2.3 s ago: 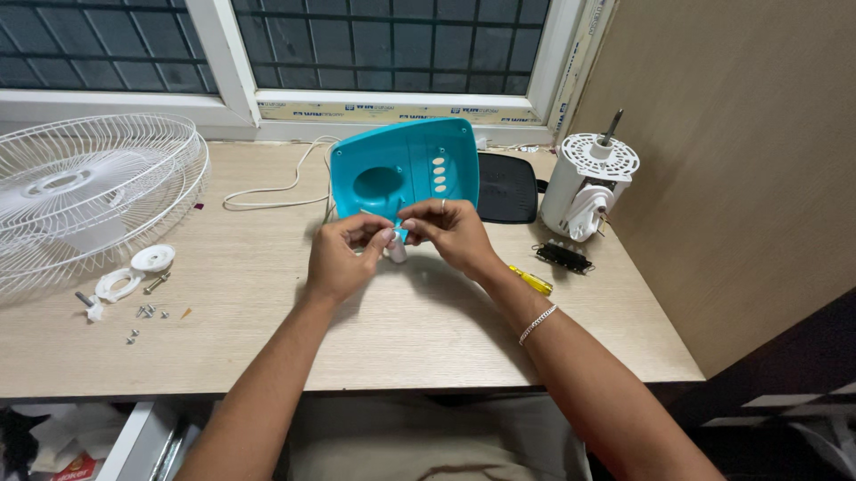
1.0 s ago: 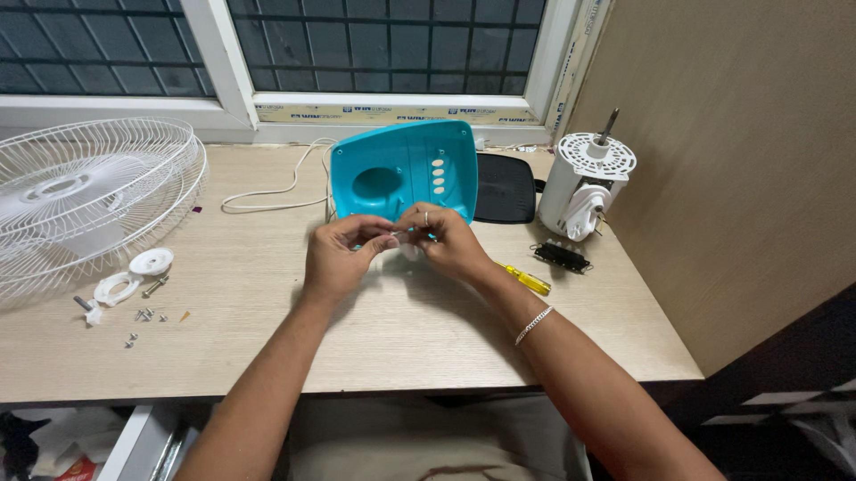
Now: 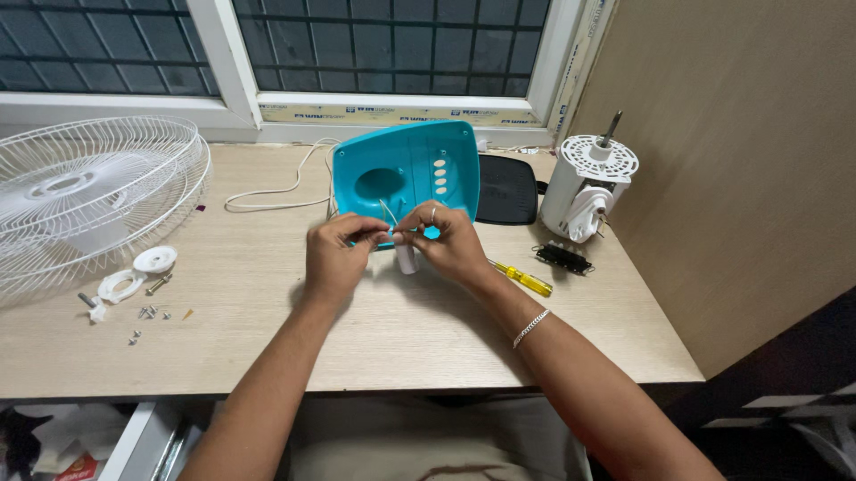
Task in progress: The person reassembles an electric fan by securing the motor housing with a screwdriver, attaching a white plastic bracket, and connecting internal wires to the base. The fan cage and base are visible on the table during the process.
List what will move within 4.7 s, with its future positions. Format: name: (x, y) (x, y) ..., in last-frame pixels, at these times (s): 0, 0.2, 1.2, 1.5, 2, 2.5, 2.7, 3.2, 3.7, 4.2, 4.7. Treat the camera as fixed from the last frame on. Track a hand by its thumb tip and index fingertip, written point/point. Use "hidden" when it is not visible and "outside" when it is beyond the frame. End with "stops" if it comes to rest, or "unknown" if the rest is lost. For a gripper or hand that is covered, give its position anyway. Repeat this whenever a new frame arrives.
left hand: (384, 233)/(386, 225) (384, 234)/(386, 224) (382, 234)/(370, 235) (383, 222)/(387, 231) (392, 236)/(392, 233) (387, 234)/(389, 229) (387, 231)/(386, 230) (386, 228)/(385, 231) (386, 227)/(381, 229) (385, 238)/(389, 228) (396, 237)/(395, 228)
right hand: (395, 238)/(398, 232) (400, 227)/(403, 227) (404, 231)/(405, 229) (394, 240)/(390, 240) (401, 223)/(395, 228) (397, 226)/(393, 221) (395, 235)/(386, 219) (398, 239)/(382, 219) (397, 233)/(390, 225) (404, 233)/(397, 232) (412, 232)/(404, 225)

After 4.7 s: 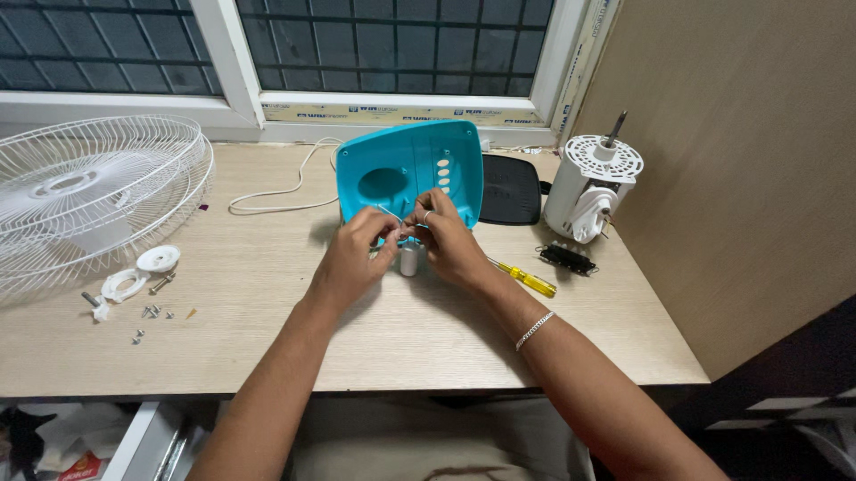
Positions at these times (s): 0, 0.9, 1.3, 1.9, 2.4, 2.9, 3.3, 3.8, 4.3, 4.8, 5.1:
white cylindrical capacitor: (409, 261) (403, 257) (400, 264) (394, 268) (398, 255) (406, 242) (402, 246) (400, 245) (399, 253) (410, 253) (397, 240)
left hand: (399, 236)/(398, 226) (386, 222)/(394, 231) (385, 221)/(398, 229) (384, 229)/(386, 233) (380, 222)/(382, 229) (384, 220)/(388, 221) (382, 226)/(380, 232) (386, 222)/(378, 233) (386, 233)/(381, 240) (392, 241)/(386, 248) (386, 220)/(381, 229)
right hand: (415, 230)/(407, 223) (401, 229)/(398, 217) (404, 241)/(386, 228) (399, 231)/(395, 226) (395, 227)/(396, 223) (406, 215)/(407, 211) (401, 215)/(401, 217) (405, 211)/(403, 213) (396, 219)/(400, 231) (402, 216)/(407, 226) (396, 245)/(394, 217)

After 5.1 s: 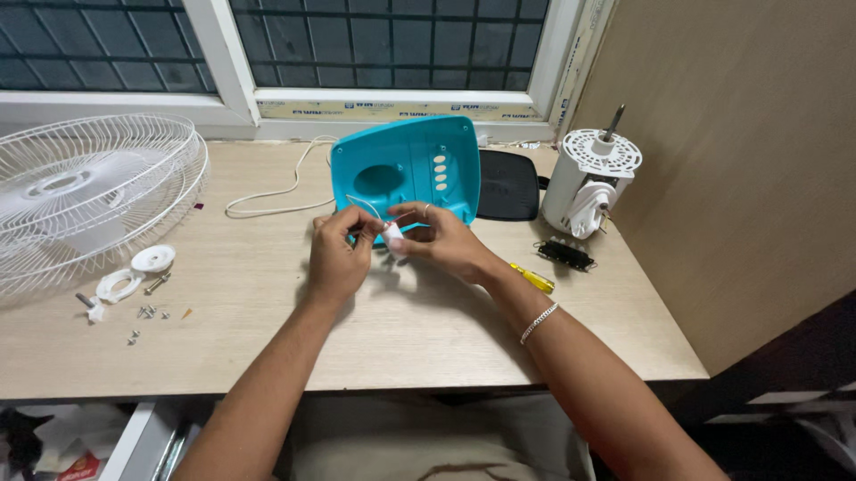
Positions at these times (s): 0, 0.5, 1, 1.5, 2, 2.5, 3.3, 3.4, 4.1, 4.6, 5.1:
white cylindrical capacitor: (395, 239) (412, 221) (408, 212) (421, 192) (423, 190) (428, 190) (455, 179) (456, 180) (466, 176) stops
teal plastic fan base: (405, 172) (405, 172) (405, 172) (405, 172) (405, 172) (405, 172) (405, 172) (405, 172) (448, 189) (437, 185) (437, 185)
white power cord: (277, 208) (278, 211) (274, 214) (275, 212) (281, 221) (300, 196) (350, 193) (265, 221) (299, 204) (342, 183) (319, 191)
left hand: (383, 220)/(378, 228) (384, 227)/(376, 226) (393, 237)/(391, 206) (389, 251)/(374, 223) (380, 227)/(370, 211) (338, 228)/(340, 221) (345, 173)/(340, 141) (380, 180)/(374, 145) (428, 197)/(428, 135) (351, 227)/(366, 196) (310, 195)/(312, 184)
right hand: (393, 245)/(391, 216) (403, 234)/(407, 205) (402, 225)/(408, 185) (416, 203)/(426, 175) (419, 201)/(428, 172) (423, 198)/(435, 171) (444, 183)/(466, 162) (444, 183)/(467, 163) (457, 179)/(476, 161) (466, 176)/(480, 160) (466, 175)/(483, 160)

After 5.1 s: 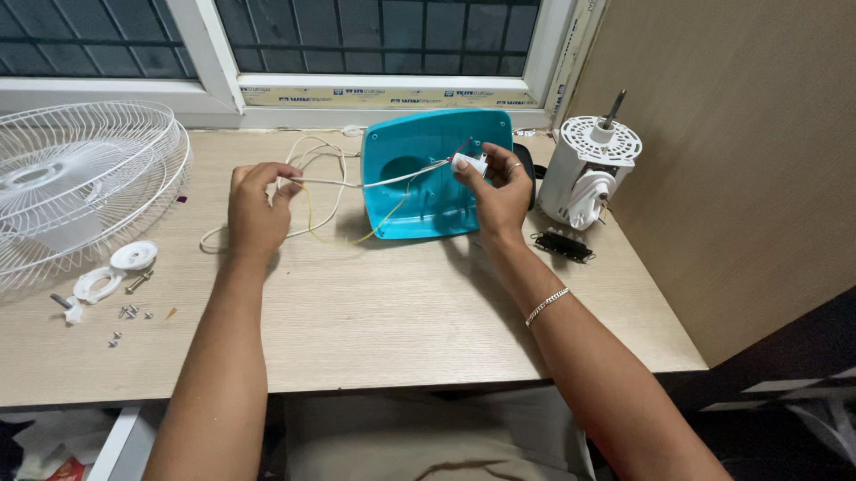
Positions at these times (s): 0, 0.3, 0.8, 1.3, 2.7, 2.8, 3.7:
white cylindrical capacitor: (469, 164) (468, 167) (469, 166) (468, 166) (446, 178) (443, 181) (438, 178)
white power cord: (308, 182) (307, 178) (310, 182) (320, 195) stops
left hand: (298, 186)/(300, 174) (287, 178)/(295, 167) (292, 186)/(299, 171) (333, 224)/(308, 189) (300, 206)/(302, 199) (296, 204)/(304, 195) (363, 247)/(346, 240)
right hand: (462, 164)/(480, 148) (462, 164)/(478, 148) (462, 164)/(478, 147) (460, 163)/(477, 148) (437, 182)/(460, 154) (433, 184)/(457, 155) (429, 185)/(454, 161)

